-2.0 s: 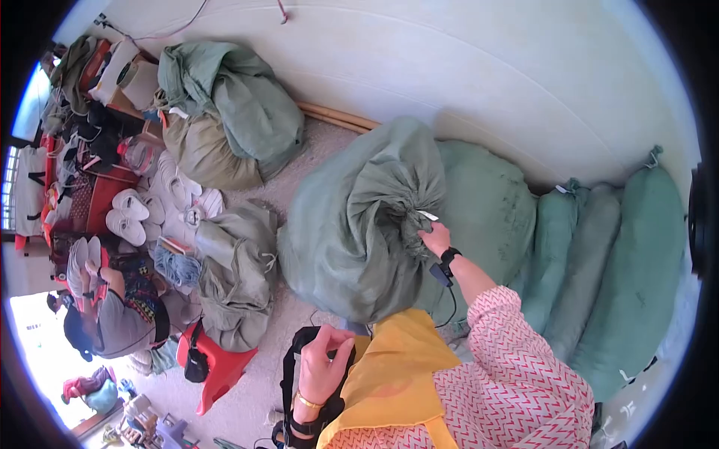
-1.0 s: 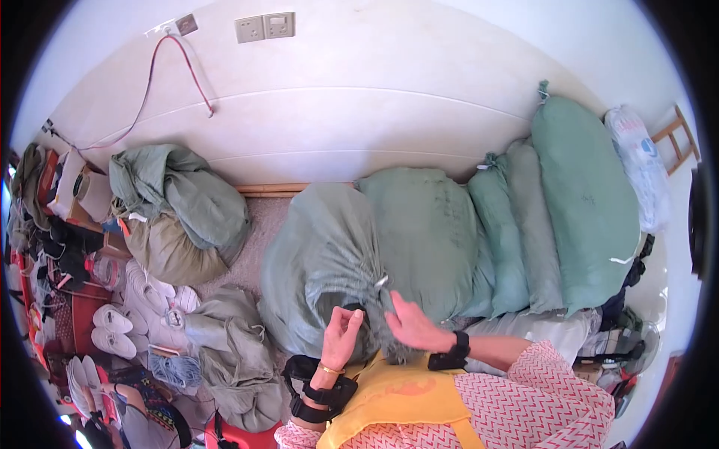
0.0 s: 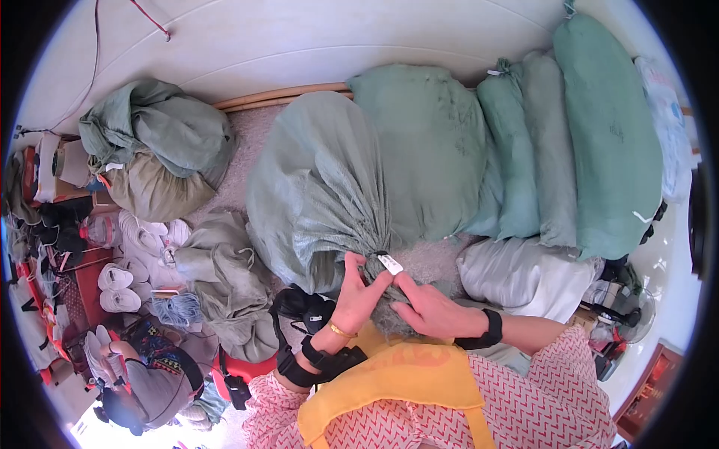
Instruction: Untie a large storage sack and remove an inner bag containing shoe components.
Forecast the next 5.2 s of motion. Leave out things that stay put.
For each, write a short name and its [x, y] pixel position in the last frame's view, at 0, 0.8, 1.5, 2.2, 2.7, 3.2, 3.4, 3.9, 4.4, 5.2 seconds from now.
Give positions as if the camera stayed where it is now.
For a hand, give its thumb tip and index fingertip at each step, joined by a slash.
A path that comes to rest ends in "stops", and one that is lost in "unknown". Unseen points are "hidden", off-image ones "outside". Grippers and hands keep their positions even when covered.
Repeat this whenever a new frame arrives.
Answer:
large gray-green woven sack: [319, 193] [319, 183] [322, 180] [325, 182] [331, 176] [328, 170] stops
black tie cord: [379, 254] [379, 254] [379, 254] [379, 254] [379, 254] [379, 254] [378, 202] [379, 198] [378, 198] [395, 199]
left hand: [391, 272]/[369, 262] [347, 244]/[347, 236] [374, 253]/[357, 238] [378, 220]/[373, 191] [369, 202]/[368, 186] [356, 179]/[356, 192] [356, 182]/[354, 195] [353, 189]/[355, 191] [353, 193]/[351, 191] [372, 191]/[367, 197]
right hand: [395, 307]/[397, 284] [373, 256]/[375, 232] [377, 266]/[384, 231] [429, 210]/[416, 219] [433, 148]/[395, 161] [397, 191]/[398, 187] [388, 208]/[393, 203] [389, 209]/[395, 200] [391, 218]/[395, 213] [407, 209]/[410, 206]

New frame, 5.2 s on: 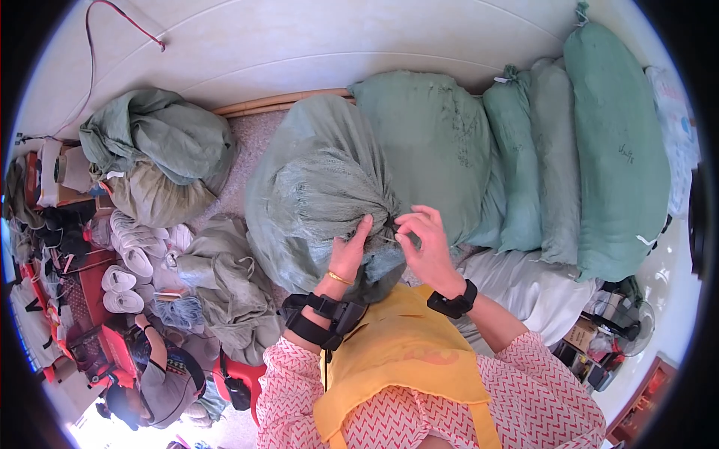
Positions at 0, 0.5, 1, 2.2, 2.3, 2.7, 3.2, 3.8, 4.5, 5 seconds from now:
black tie cord: [391, 222] [386, 225] [377, 223] [383, 223] [384, 230] [380, 233] [371, 227] [377, 228] [374, 233] [376, 223]
left hand: [367, 215]/[364, 217] [368, 217]/[364, 220] [359, 217]/[356, 218] [359, 224]/[359, 226] [361, 223]/[362, 224] [356, 224]/[353, 221] [355, 226]/[355, 225] [367, 236]/[362, 227] [373, 226]/[370, 222] [373, 226]/[369, 223]
right hand: [402, 236]/[404, 233] [389, 232]/[398, 230] [395, 257]/[401, 257] [392, 229]/[397, 235] [392, 237]/[397, 242] [382, 250]/[389, 247] [381, 222]/[386, 221] [385, 218]/[388, 225] [385, 217]/[387, 223] [390, 214]/[392, 219]

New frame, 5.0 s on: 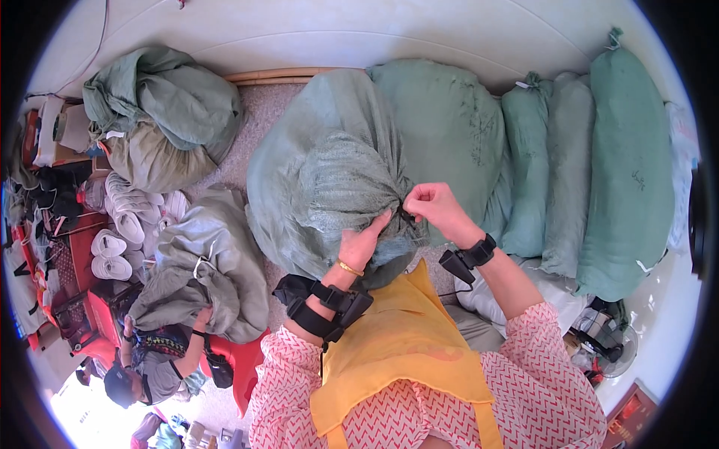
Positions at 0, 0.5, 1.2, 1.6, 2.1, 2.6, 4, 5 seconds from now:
black tie cord: [402, 210] [390, 210] [382, 216] [378, 209] [381, 206] [376, 208] [374, 203] [367, 201]
left hand: [387, 212]/[381, 209] [375, 217]/[371, 208] [365, 211]/[366, 206] [366, 209]/[367, 208] [366, 205]/[367, 204] [363, 204]/[364, 205] [367, 209]/[368, 207] [358, 211]/[347, 209]
right hand: [406, 202]/[407, 208] [400, 208]/[401, 210] [393, 215]/[395, 209] [385, 202]/[387, 195] [386, 193]/[391, 191] [385, 203]/[387, 197] [384, 209]/[387, 204] [384, 206]/[381, 198]

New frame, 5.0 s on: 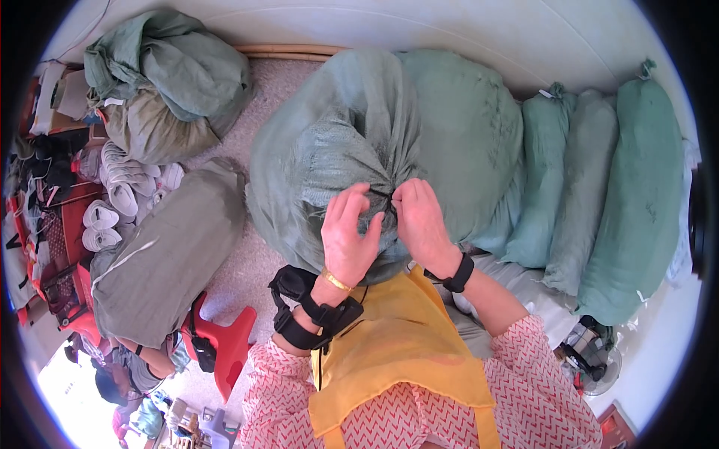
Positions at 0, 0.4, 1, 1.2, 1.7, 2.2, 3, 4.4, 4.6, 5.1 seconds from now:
black tie cord: [386, 198] [385, 199] [384, 200] [387, 202] [387, 206] [385, 208] [387, 207] [398, 211] [397, 209] [389, 208]
left hand: [376, 208]/[366, 206] [382, 203]/[378, 191] [370, 203]/[364, 196] [375, 206]/[369, 198] [380, 210]/[373, 197] [377, 211]/[372, 202] [386, 211]/[376, 202] [391, 213]/[380, 204] [389, 209]/[377, 196] [380, 209]/[381, 202]

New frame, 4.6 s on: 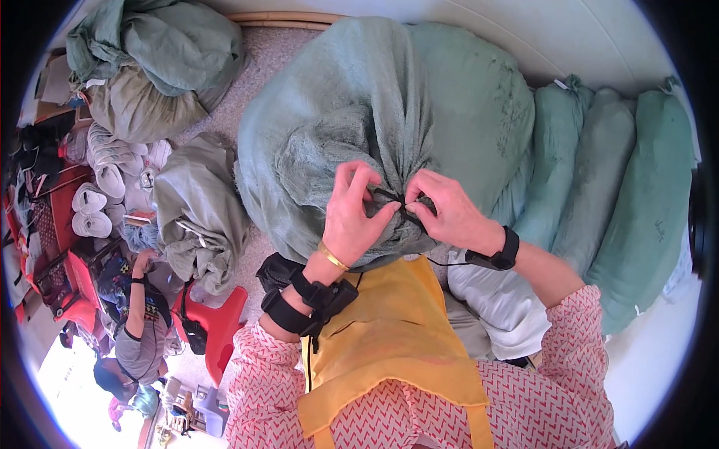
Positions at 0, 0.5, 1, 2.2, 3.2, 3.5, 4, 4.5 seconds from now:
left hand: [392, 204]/[379, 189] [382, 204]/[383, 198] [378, 205]/[382, 198] [383, 206]/[381, 195] [391, 201]/[390, 193] stops

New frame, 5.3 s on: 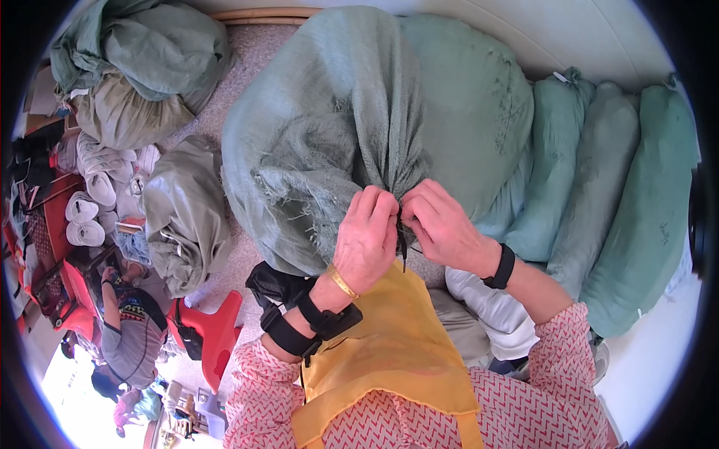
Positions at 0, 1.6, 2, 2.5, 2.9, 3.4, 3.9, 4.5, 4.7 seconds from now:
large gray-green woven sack: [322, 135] [331, 133] [336, 132] stops
black tie cord: [400, 222] [405, 218] [405, 218] [405, 217] [403, 219] [399, 215] [395, 210] stops
left hand: [386, 219]/[393, 210] [390, 215]/[393, 205] [393, 220]/[396, 208] [393, 217]/[396, 209] [392, 217]/[396, 211] [387, 214]/[394, 207] [383, 212]/[385, 204] stops

